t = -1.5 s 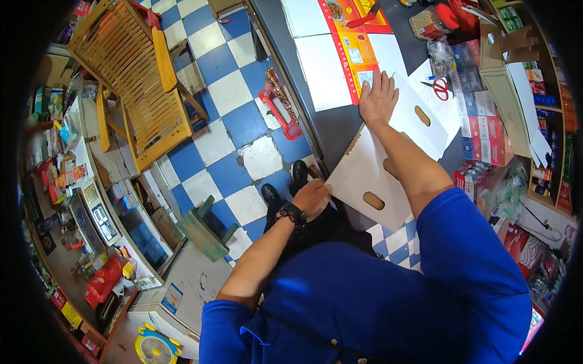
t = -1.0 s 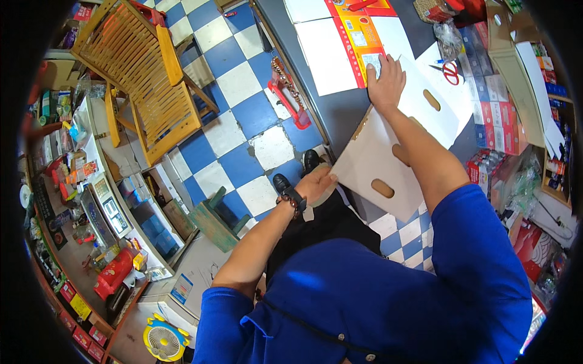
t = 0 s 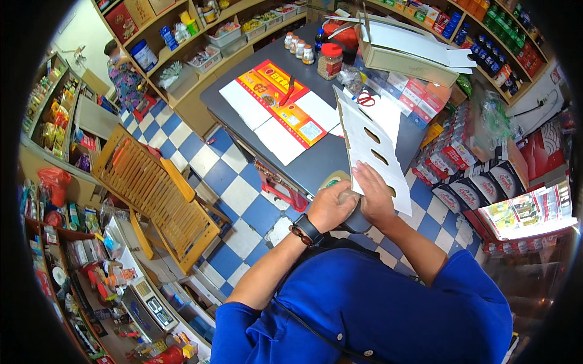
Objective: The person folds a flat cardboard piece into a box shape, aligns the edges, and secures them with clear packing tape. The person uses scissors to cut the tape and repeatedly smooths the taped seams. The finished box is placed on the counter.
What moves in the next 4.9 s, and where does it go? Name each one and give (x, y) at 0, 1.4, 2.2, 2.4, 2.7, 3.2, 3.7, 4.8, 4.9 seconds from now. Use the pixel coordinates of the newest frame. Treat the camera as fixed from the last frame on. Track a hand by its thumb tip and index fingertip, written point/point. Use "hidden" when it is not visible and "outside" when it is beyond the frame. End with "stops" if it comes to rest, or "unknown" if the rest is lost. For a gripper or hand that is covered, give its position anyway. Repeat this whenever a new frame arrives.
white folded cardboard with oval holes: (372, 150) (381, 199) (378, 179) (370, 181) (362, 184) (355, 187) stops
roll of clear packing tape: (337, 189) (291, 169) (352, 142) (353, 145) (348, 143) (348, 144) (345, 151) hidden hidden
left hand: (355, 196)/(353, 186) (343, 174)/(332, 134) (380, 154)/(375, 139) (378, 153)/(372, 145) (372, 150)/(365, 146) (365, 149)/(356, 151) (362, 152)/(353, 155) (358, 152)/(352, 156) (357, 152)/(351, 156)
right hand: (363, 190)/(353, 169) (372, 176)/(363, 143) (384, 155)/(379, 144) (383, 150)/(377, 153) (373, 145)/(371, 153) (370, 149)/(371, 156) (372, 149)/(373, 156) (367, 113)/(362, 106) (368, 114)/(362, 107)

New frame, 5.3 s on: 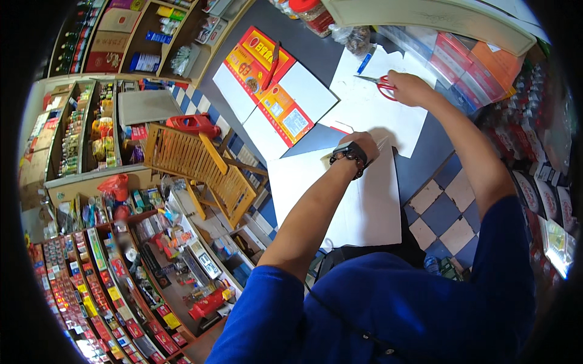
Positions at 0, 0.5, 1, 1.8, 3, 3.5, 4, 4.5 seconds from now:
roll of clear packing tape: (337, 157) (335, 155) (335, 155) hidden (260, 183) stops
red-handled scissors: (381, 84) (416, 116) (423, 121) stops
left hand: (369, 147)/(364, 148) (365, 141)/(357, 145) (363, 143)/(357, 144) (368, 142)/(362, 147) (271, 180)/(269, 170) (273, 176)/(270, 166) (274, 173)/(273, 168) (271, 174)/(272, 172)
right hand: (396, 93)/(391, 80) (420, 130)/(420, 118) (412, 144)/(411, 132) (402, 146)/(402, 134) (394, 154)/(398, 135) unknown

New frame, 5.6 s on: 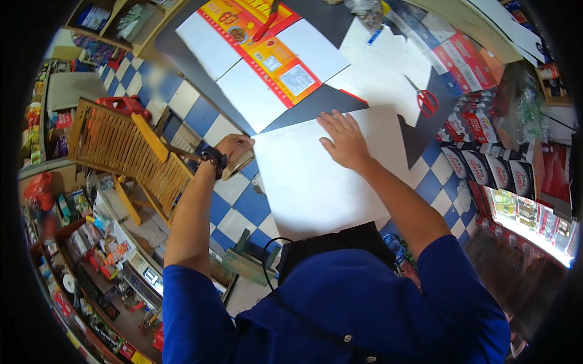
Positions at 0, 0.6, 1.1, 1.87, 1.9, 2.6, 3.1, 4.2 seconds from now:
white folded cardboard with oval holes: (331, 173) (326, 177) (328, 175) (347, 179) (348, 179) (362, 164) (410, 154) (379, 141)
roll of clear packing tape: (239, 164) (229, 171) (226, 171) (226, 192) (227, 191) (225, 173) hidden hidden
left hand: (253, 142)/(250, 144) (240, 150)/(236, 155) (240, 147)/(240, 145) (247, 170)/(242, 173) (248, 171)/(243, 173) (235, 153)/(224, 165) (245, 91)/(245, 96) (211, 122)/(211, 118)
right hand: (323, 138)/(321, 119) (288, 137)/(294, 126) (291, 136)/(297, 124) (263, 157)/(268, 149) (262, 167)/(268, 160) (352, 114)/(355, 114) (451, 91)/(442, 77) (449, 60)/(447, 44)

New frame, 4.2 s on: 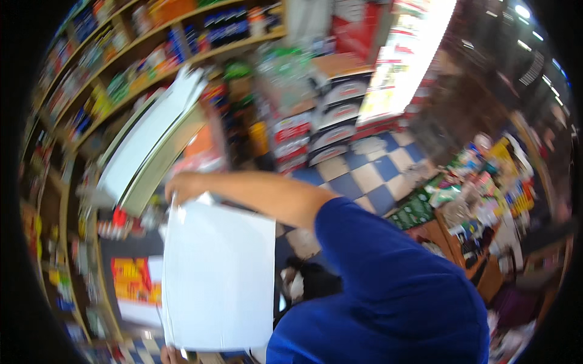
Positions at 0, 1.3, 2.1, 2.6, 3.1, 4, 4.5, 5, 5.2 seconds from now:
white folded cardboard with oval holes: (220, 278) (212, 292) (212, 292) (212, 292) (212, 292) (212, 292) (215, 290) (209, 287) (212, 284)
roll of clear packing tape: hidden (267, 332) (272, 333) (277, 331) (278, 334) (277, 341) (286, 345) (279, 348) (277, 346)
red-handled scissors: hidden (224, 295) (216, 326) (263, 323) (258, 327) (221, 284) (221, 284) (221, 284) (221, 278)
left hand: (170, 346)/(170, 344) (253, 333)/(253, 328) (258, 331)/(260, 327) (259, 330)/(262, 326) (257, 331)/(261, 326) (261, 339)/(262, 335) (271, 342)/(273, 338) (263, 347)/(265, 343) (260, 346)/(262, 342)
right hand: (176, 209)/(169, 201) (234, 294)/(222, 288) (223, 323)/(210, 321) (269, 328)/(266, 315) (261, 333)/(261, 323) (231, 308)/(224, 307) (245, 327)/(239, 331) (233, 307)/(222, 306) (225, 269)/(212, 272)

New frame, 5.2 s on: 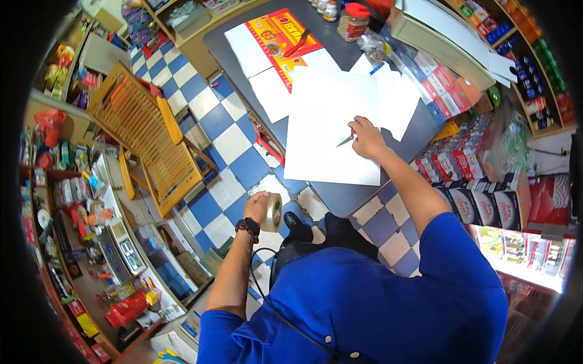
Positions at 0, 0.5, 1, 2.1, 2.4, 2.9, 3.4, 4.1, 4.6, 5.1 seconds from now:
white folded cardboard with oval holes: (332, 127) (332, 127) (332, 127) (327, 45) (351, 133) (340, 155) (349, 150) (368, 146) (333, 166) (336, 164)
roll of clear packing tape: (271, 212) (280, 211) (279, 223) (263, 245) (256, 240) (263, 247) (266, 236) (266, 243) (278, 227) (279, 205)
red-handled scissors: (353, 136) (362, 139) (393, 132) hidden hidden (405, 115) stops
left hand: (266, 195)/(270, 195) (273, 193)/(278, 193) (269, 205)/(272, 204) (254, 228)/(259, 227) (243, 226)/(248, 225) (251, 231)/(256, 230) (256, 221)/(259, 219) (254, 229)/(257, 227) (264, 213)/(268, 213) (279, 193)/(281, 188)
right hand: (359, 138)/(351, 124) (362, 149)/(355, 141) (380, 121)/(380, 115) (418, 71)/(406, 56) (392, 107)/(394, 96) (405, 174)/(390, 177) (397, 183)/(395, 175) (378, 79)/(376, 69) (314, 110)/(312, 102) (285, 189)/(282, 182)

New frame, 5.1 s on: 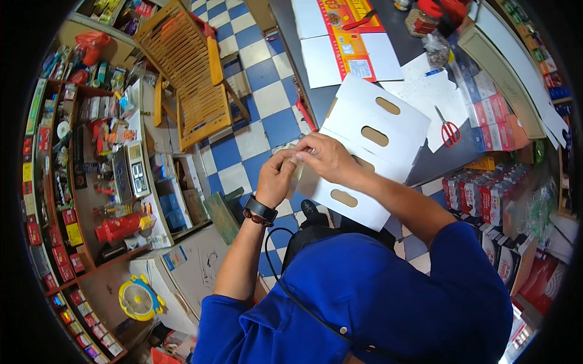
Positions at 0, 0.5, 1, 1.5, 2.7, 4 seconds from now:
roll of clear packing tape: (290, 171) (308, 174) (321, 149) (321, 145) (320, 147) (296, 176)
left hand: (293, 160)/(297, 155) (333, 163)/(316, 148) (338, 121)/(325, 128) (340, 119)/(328, 126) (337, 121)/(327, 129) (302, 170)/(294, 160)
right hand: (299, 157)/(299, 149) (359, 76)/(361, 80) (352, 67)/(355, 70) (353, 65)/(354, 68) (350, 75)/(354, 80) (377, 67)/(381, 69)

